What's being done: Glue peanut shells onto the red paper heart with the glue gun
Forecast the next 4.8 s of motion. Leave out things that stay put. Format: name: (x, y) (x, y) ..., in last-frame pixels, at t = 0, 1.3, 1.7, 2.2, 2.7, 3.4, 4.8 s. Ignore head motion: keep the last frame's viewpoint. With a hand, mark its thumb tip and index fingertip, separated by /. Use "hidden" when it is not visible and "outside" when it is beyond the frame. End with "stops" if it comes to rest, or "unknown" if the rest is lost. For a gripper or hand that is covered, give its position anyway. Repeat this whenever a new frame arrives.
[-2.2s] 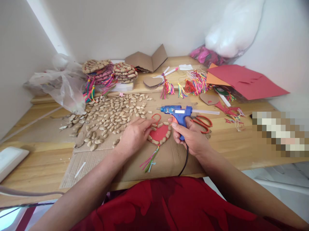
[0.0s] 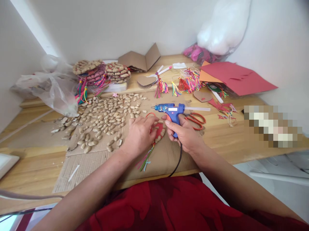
blue hot glue gun: (172, 113) (173, 112) (174, 112) (177, 111) (175, 112) (179, 110) (181, 109)
left hand: (154, 127)/(158, 121) (151, 126)/(154, 121) (148, 126)/(155, 122) (151, 128)/(156, 123) (157, 128)/(158, 128) (158, 129)/(155, 130) (127, 119)/(130, 120)
right hand: (164, 120)/(166, 121) (165, 119)/(165, 118) (166, 119)/(165, 118) (168, 117)/(169, 116) (167, 118)/(169, 117) (173, 114)/(169, 113) (175, 114)/(171, 113)

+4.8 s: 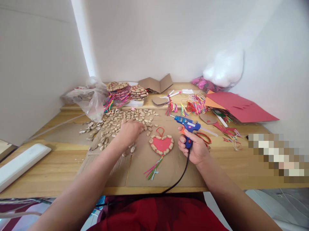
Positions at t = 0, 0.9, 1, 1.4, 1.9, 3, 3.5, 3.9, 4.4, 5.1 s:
blue hot glue gun: (189, 127) (208, 119) (206, 119) (202, 124) (198, 126) (192, 128) (191, 127) stops
peanut shell: hidden hidden hidden hidden hidden hidden hidden hidden (135, 119) (146, 133)
left hand: (141, 130)/(143, 131) (88, 168)/(96, 167) (64, 161)/(68, 163) (82, 154)/(89, 153) (103, 147)/(104, 153) (126, 122)/(135, 120) (131, 122)/(135, 120) (131, 122)/(135, 122) (136, 118)/(138, 116) (147, 133)/(146, 133)
right hand: (184, 130)/(180, 129) (206, 120)/(200, 125) (203, 121)/(198, 125) (197, 128)/(191, 126) (192, 130)/(188, 130) (183, 132)/(182, 133) stops

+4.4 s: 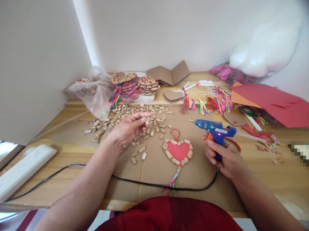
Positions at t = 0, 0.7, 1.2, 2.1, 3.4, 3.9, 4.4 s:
peanut shell: (147, 121) (161, 139) (155, 134) hidden hidden hidden hidden
left hand: (149, 120)/(150, 117) (163, 140)/(160, 138) (159, 133)/(156, 129) (137, 119)/(139, 119) (134, 115)/(138, 114) (132, 122)/(135, 122) (135, 120)/(138, 120)

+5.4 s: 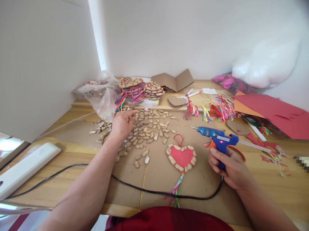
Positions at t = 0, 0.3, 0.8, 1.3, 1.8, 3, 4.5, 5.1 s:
blue hot glue gun: (221, 141) (221, 141) (220, 140) (221, 140) (216, 141) (201, 137) (221, 140) (224, 139)
peanut shell: hidden hidden hidden (159, 116) (180, 143) (183, 147) (175, 151) (175, 152)
left hand: (135, 117)/(138, 114) (150, 118)/(153, 118) (154, 118)/(158, 117) (162, 121)/(159, 118) (185, 146)/(181, 138) (182, 151)/(184, 144) (171, 148)/(176, 148) (175, 153)/(177, 154)
right hand: (209, 147)/(205, 146) (210, 147)/(206, 145) (209, 147)/(205, 145) (210, 147)/(205, 145) (198, 150)/(199, 144) (185, 149)/(188, 143) (206, 145)/(209, 142) (206, 142)/(213, 139)

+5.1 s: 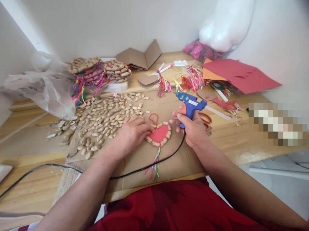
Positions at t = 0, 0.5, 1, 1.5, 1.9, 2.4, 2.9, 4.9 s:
left hand: (151, 132)/(153, 132) (146, 125)/(151, 125) (150, 129)/(154, 128) (154, 130)/(155, 131) (153, 129)/(155, 129) (133, 114)/(138, 111) (121, 109)/(124, 106) unknown

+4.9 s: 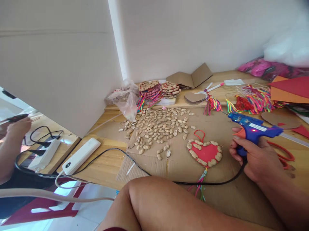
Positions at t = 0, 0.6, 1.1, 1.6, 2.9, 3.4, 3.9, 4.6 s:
blue hot glue gun: (251, 130) (261, 130) (260, 129) (248, 129) (248, 128) (246, 128) stops
right hand: (231, 136)/(236, 130) (238, 136)/(240, 129) (256, 135)/(245, 135) (246, 146)/(243, 143) (238, 139)/(233, 133) (236, 139)/(239, 143) (236, 140)/(234, 138) (237, 142)/(230, 136)

